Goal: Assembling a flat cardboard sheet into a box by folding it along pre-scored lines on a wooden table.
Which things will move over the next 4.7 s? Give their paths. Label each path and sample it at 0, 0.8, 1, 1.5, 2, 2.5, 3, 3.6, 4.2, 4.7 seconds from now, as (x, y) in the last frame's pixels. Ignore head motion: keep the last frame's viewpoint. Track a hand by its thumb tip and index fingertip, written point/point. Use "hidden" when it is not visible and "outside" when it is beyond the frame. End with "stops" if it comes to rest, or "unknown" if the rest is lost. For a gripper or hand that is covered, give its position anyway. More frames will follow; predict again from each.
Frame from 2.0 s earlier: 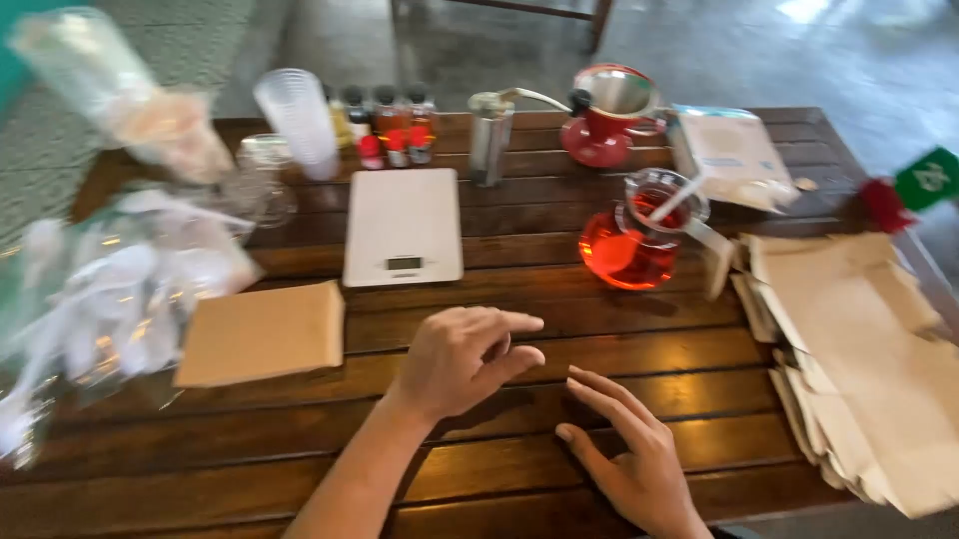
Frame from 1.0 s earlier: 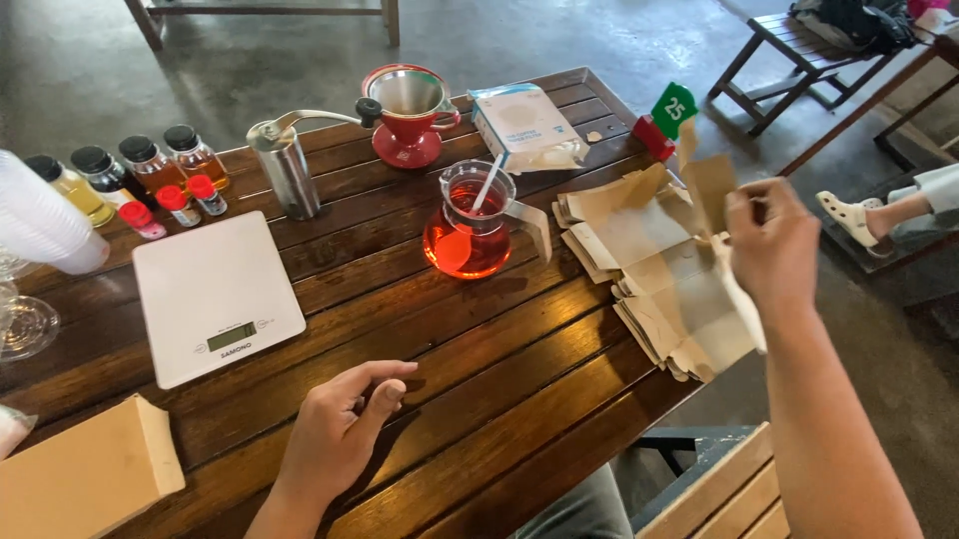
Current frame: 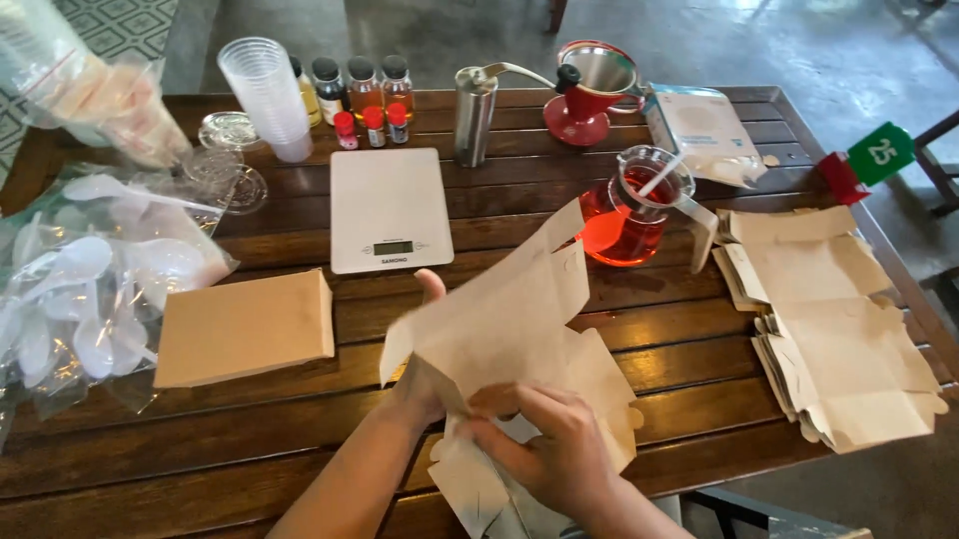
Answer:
flat brown cardboard box blank: (532, 367) (521, 346) (516, 342) (514, 353) (518, 364) (521, 364) (531, 371) (521, 370) stops
left hand: (492, 438)/(521, 363) (325, 258)/(433, 246) (434, 273)/(430, 260) (413, 251)/(416, 261) (401, 261)/(408, 271) (431, 266)/(431, 270) (443, 282)/(436, 279) (397, 258)/(415, 289) (426, 278)/(429, 257) (412, 265)/(421, 263)
right hand: (461, 428)/(477, 416) (559, 257)/(567, 254) (556, 260)/(563, 265) (566, 256)/(565, 264) (575, 254)/(571, 272) (572, 254)/(573, 262) (574, 245)/(569, 265) (579, 249)/(567, 243) (561, 265)/(574, 225) (560, 266)/(570, 229)

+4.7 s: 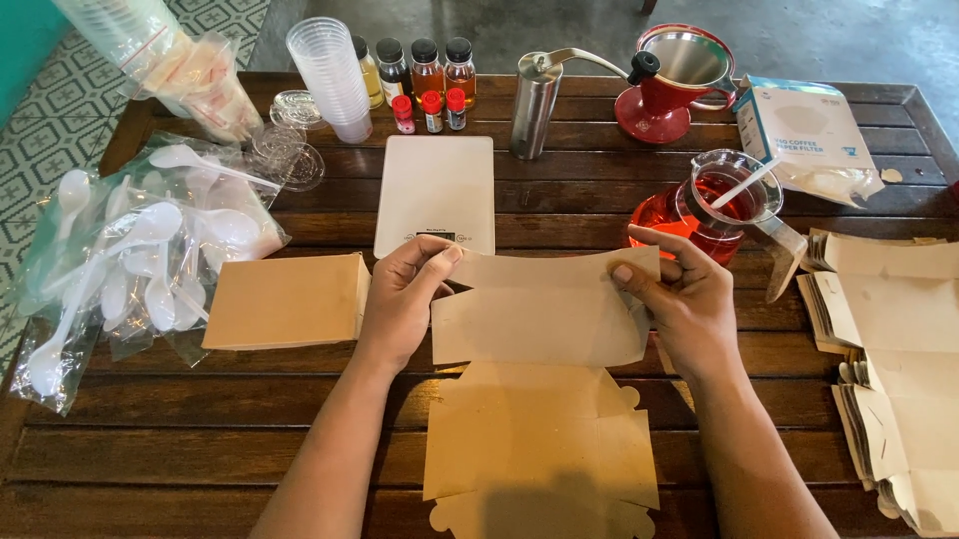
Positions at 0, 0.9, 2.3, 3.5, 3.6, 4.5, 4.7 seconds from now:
flat brown cardboard box blank: (536, 385) (536, 378) (535, 263) (579, 406) (571, 412) stops
left hand: (454, 252)/(464, 251) (485, 265)/(452, 209) (429, 248)/(407, 214) (560, 468)/(571, 384) (544, 477)/(544, 385) (612, 463)/(610, 379) (572, 444)/(551, 344)
right hand: (614, 270)/(632, 230) (604, 285)/(638, 218) (615, 315)/(630, 289) (572, 483)/(581, 388) (587, 482)/(604, 386) (607, 426)/(649, 347) (607, 426)/(652, 345)

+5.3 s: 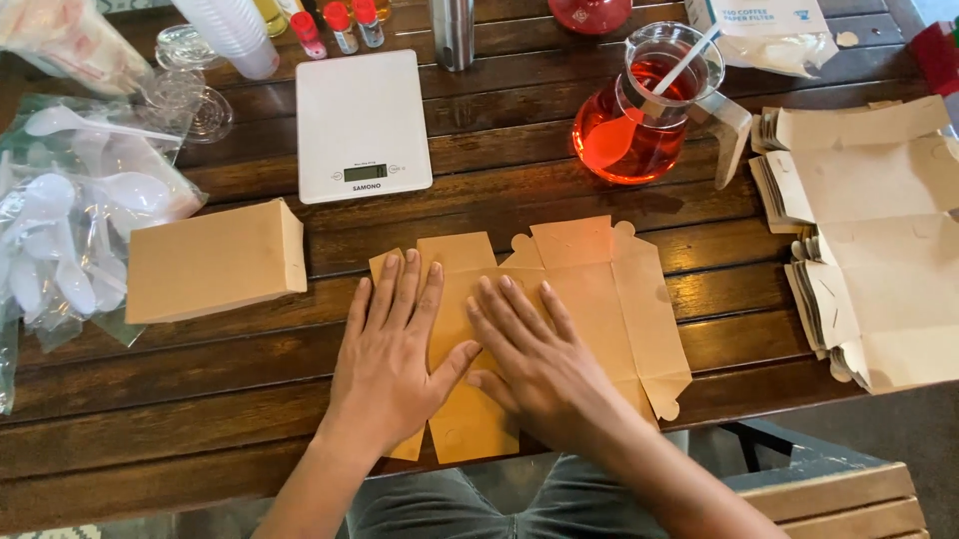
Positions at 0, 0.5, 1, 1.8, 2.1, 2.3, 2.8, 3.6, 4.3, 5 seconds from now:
left hand: (475, 343)/(436, 261) (541, 376)/(520, 304) (472, 345)/(443, 281) (476, 335)/(450, 264) (478, 335)/(448, 259) (479, 336)/(448, 260) (489, 331)/(452, 261) (506, 400)/(479, 310) (436, 377)/(408, 296) (434, 377)/(414, 303)
right hand: (471, 375)/(469, 298) (559, 351)/(592, 264) (557, 352)/(590, 264) (516, 325)/(554, 249) (546, 325)/(584, 238) (552, 318)/(596, 237) (527, 374)/(537, 281) (573, 359)/(596, 266) (605, 330)/(641, 258) (655, 263)/(656, 250)

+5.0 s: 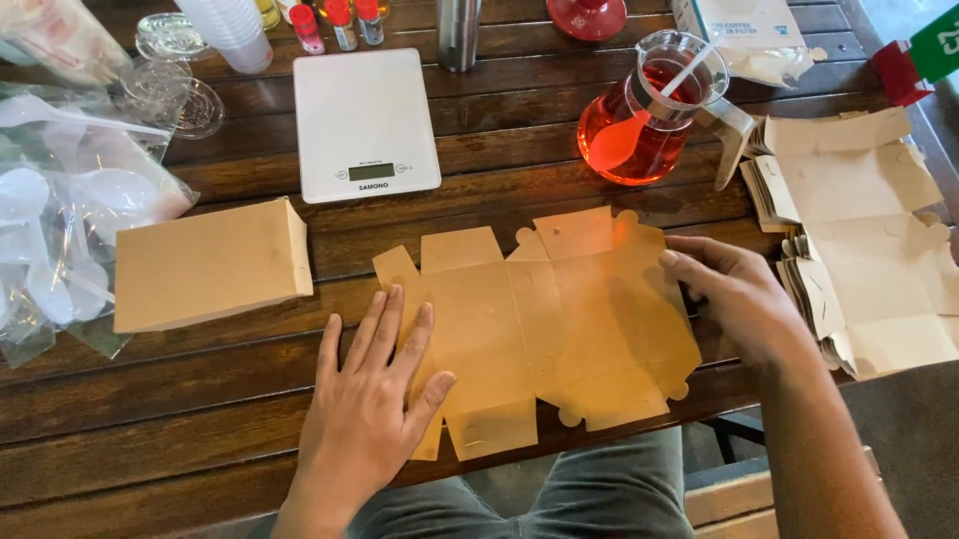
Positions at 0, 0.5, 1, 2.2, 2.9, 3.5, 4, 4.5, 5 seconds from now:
flat brown cardboard box blank: (536, 329) (561, 295) (566, 303) (511, 320) (511, 315) (512, 322) (512, 327) stops
left hand: (452, 378)/(429, 303) (451, 380)/(413, 296) (412, 365)/(403, 305) (470, 286)/(455, 222) (486, 271)/(468, 182) (466, 246)/(468, 247) (442, 254)/(443, 246) (442, 262)/(427, 234) (428, 259)/(426, 242)
right hand: (664, 260)/(660, 247) (691, 260)/(720, 272) (660, 511)/(605, 455) (517, 273)/(505, 197) (517, 244)/(509, 175) (508, 237)/(509, 237) (531, 237)/(522, 232) (503, 243)/(494, 240) (469, 243)/(457, 241)

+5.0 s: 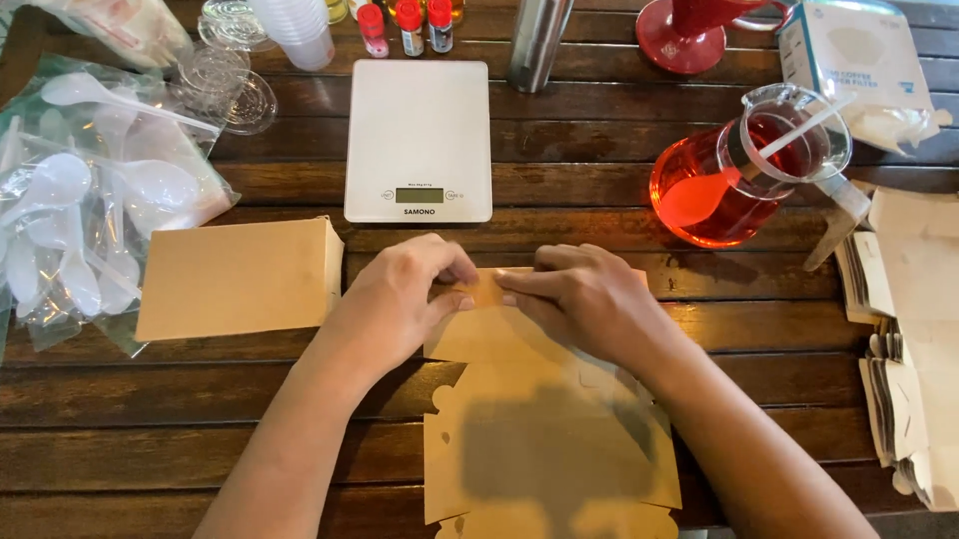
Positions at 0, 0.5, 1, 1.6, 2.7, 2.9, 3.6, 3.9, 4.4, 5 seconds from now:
left hand: (469, 305)/(469, 287) (486, 299)/(486, 289) (535, 334)/(559, 311) (486, 304)/(488, 309) (515, 313)/(523, 311) (500, 307)/(512, 312) (476, 302)/(489, 199) (477, 310)/(491, 203) (493, 325)/(516, 297) (483, 303)/(488, 311)
right hand: (516, 297)/(503, 291) (530, 305)/(518, 293) (605, 289)/(590, 281) (554, 307)/(544, 301) (568, 303)/(557, 294) (571, 307)/(563, 296) (556, 303)/(545, 294) (507, 304)/(501, 298) (591, 302)/(576, 290) (530, 300)/(521, 297)

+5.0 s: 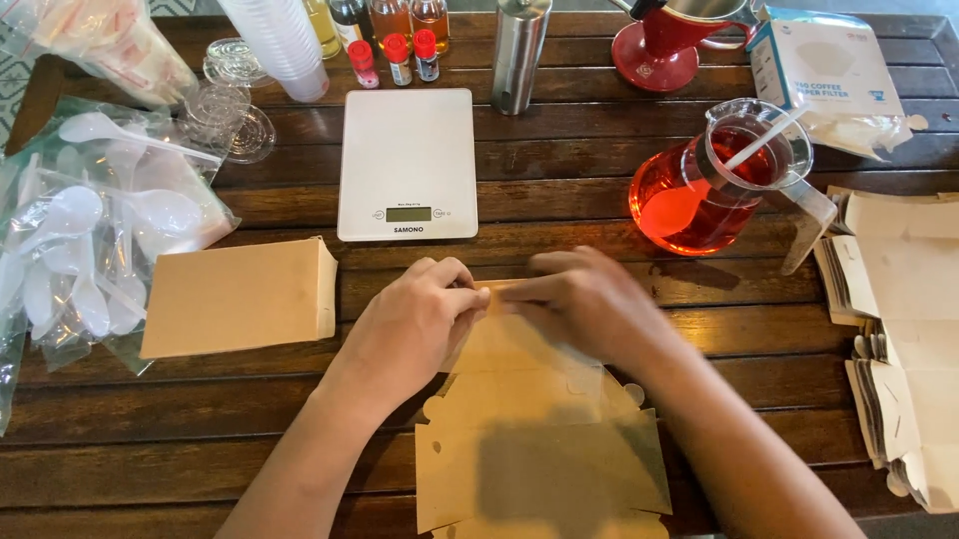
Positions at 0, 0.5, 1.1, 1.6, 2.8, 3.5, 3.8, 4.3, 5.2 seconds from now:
flat brown cardboard box blank: (536, 403) (534, 401) (536, 402) (537, 402) (533, 398) (538, 405) (544, 407) (555, 411) (536, 419)
left hand: (468, 311)/(473, 318) (471, 312)/(474, 317) (469, 315)/(469, 312) (467, 319)/(465, 304) (535, 347)/(543, 279) (568, 500)/(571, 424) (573, 496)/(577, 422) (565, 457)/(563, 400) (581, 524)/(575, 491)
right hand: (513, 306)/(505, 304) (525, 310)/(517, 305) (577, 302)/(569, 295) (584, 304)/(577, 295) (548, 314)/(543, 264) (566, 280)/(563, 275) (577, 279)/(573, 279) (665, 439)/(603, 361) (556, 381)/(532, 346)

